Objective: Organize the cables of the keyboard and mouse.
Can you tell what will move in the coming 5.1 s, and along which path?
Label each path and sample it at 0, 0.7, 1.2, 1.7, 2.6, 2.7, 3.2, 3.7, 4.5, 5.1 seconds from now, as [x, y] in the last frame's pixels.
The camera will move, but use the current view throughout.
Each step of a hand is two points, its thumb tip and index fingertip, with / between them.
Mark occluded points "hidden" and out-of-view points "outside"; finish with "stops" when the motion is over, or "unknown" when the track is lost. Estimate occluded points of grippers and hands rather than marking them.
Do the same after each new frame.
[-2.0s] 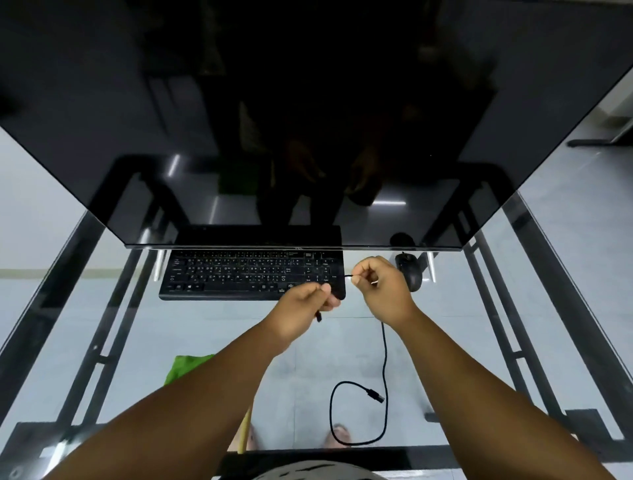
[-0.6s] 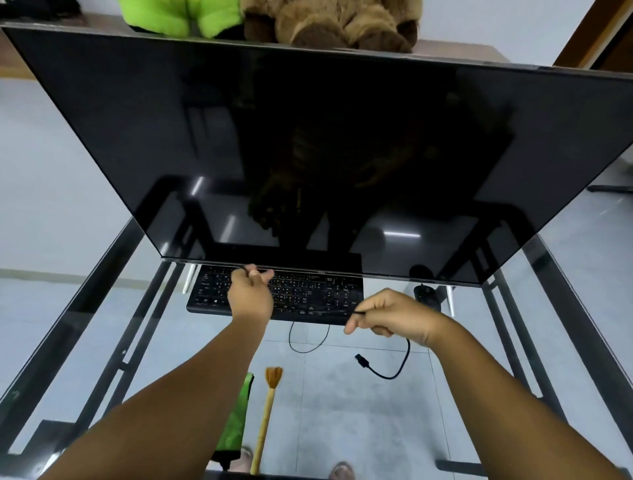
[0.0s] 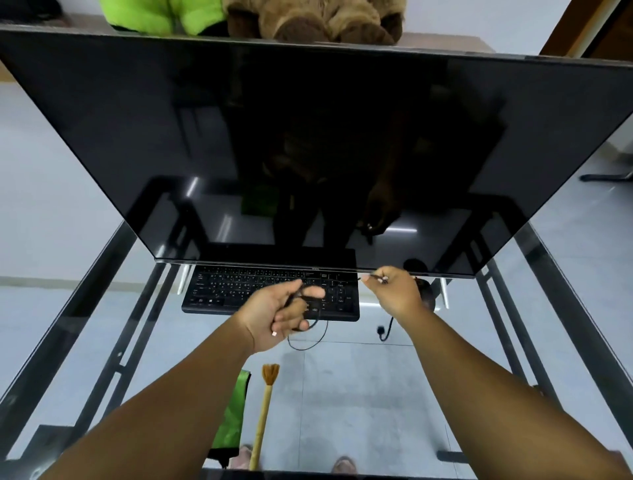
black USB cable: [321, 290] [299, 291] [294, 274] [295, 288] [318, 293] [320, 293] [328, 291] [326, 285] [327, 269] [327, 272]
left hand: [301, 283]/[324, 297] [254, 265]/[258, 263] [246, 260]/[255, 255] [258, 274]/[255, 270] [306, 269]/[310, 283] [309, 268]/[313, 283] [319, 267]/[323, 281] [320, 260]/[319, 278] [307, 250]/[317, 266] [308, 254]/[314, 267]
right hand: [362, 275]/[368, 284] [341, 330]/[344, 344] [351, 322]/[364, 346] [339, 314]/[347, 336] [356, 269]/[352, 267] [357, 265]/[353, 260] [358, 266]/[350, 269] [357, 267]/[349, 271] [345, 272]/[337, 269] [347, 267]/[349, 278]

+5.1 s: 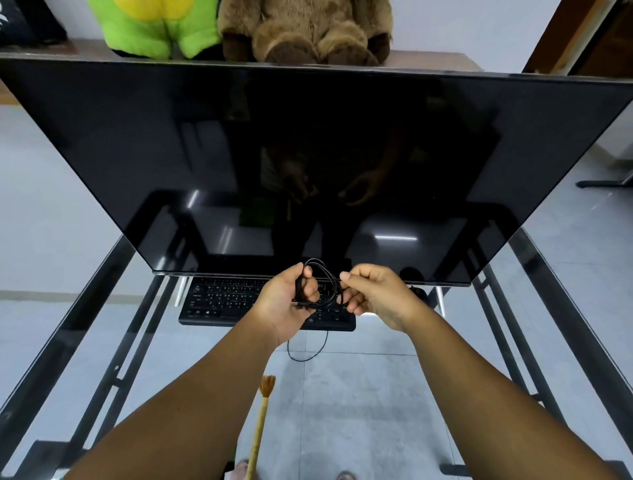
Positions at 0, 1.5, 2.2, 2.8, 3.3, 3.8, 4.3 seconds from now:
black USB cable: [320, 283] [340, 274] [336, 286] [358, 302] [380, 307] [380, 302] [383, 301]
left hand: [302, 265]/[308, 278] [329, 283]/[334, 281] [322, 279]/[318, 289] [346, 303]/[342, 306] [378, 303]/[371, 306] [374, 298]/[360, 296] [370, 306]/[359, 298]
right hand: [341, 277]/[343, 288] [354, 282]/[351, 286] [347, 289]/[346, 293] [397, 303]/[395, 294] [414, 337]/[423, 309] stops

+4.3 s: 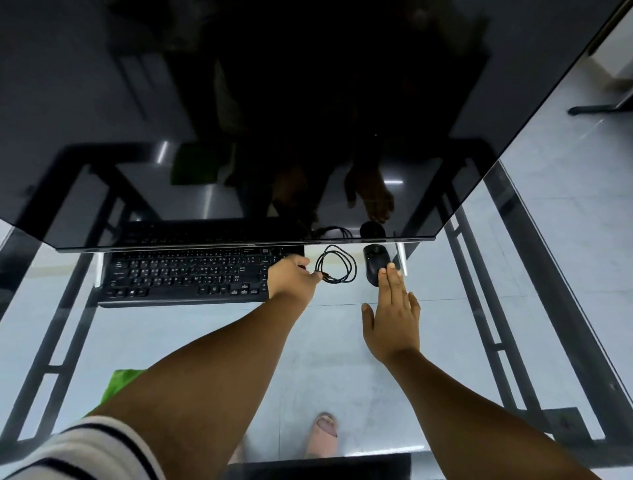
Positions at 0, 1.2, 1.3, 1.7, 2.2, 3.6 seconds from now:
green cloth with black trim: [121, 382] [133, 421] [134, 421] [132, 381] [49, 298] outside
wooden back scratcher: hidden [135, 443] [137, 442] [141, 388] [25, 289] outside
left hand: [320, 271]/[308, 263] [137, 405]/[113, 401] [135, 409]/[119, 403] [130, 354]/[124, 351] [23, 268]/[30, 258] outside
right hand: [368, 304]/[385, 271] [180, 393]/[208, 389] [185, 390]/[206, 390] [191, 337]/[205, 342] [112, 246]/[133, 239] outside

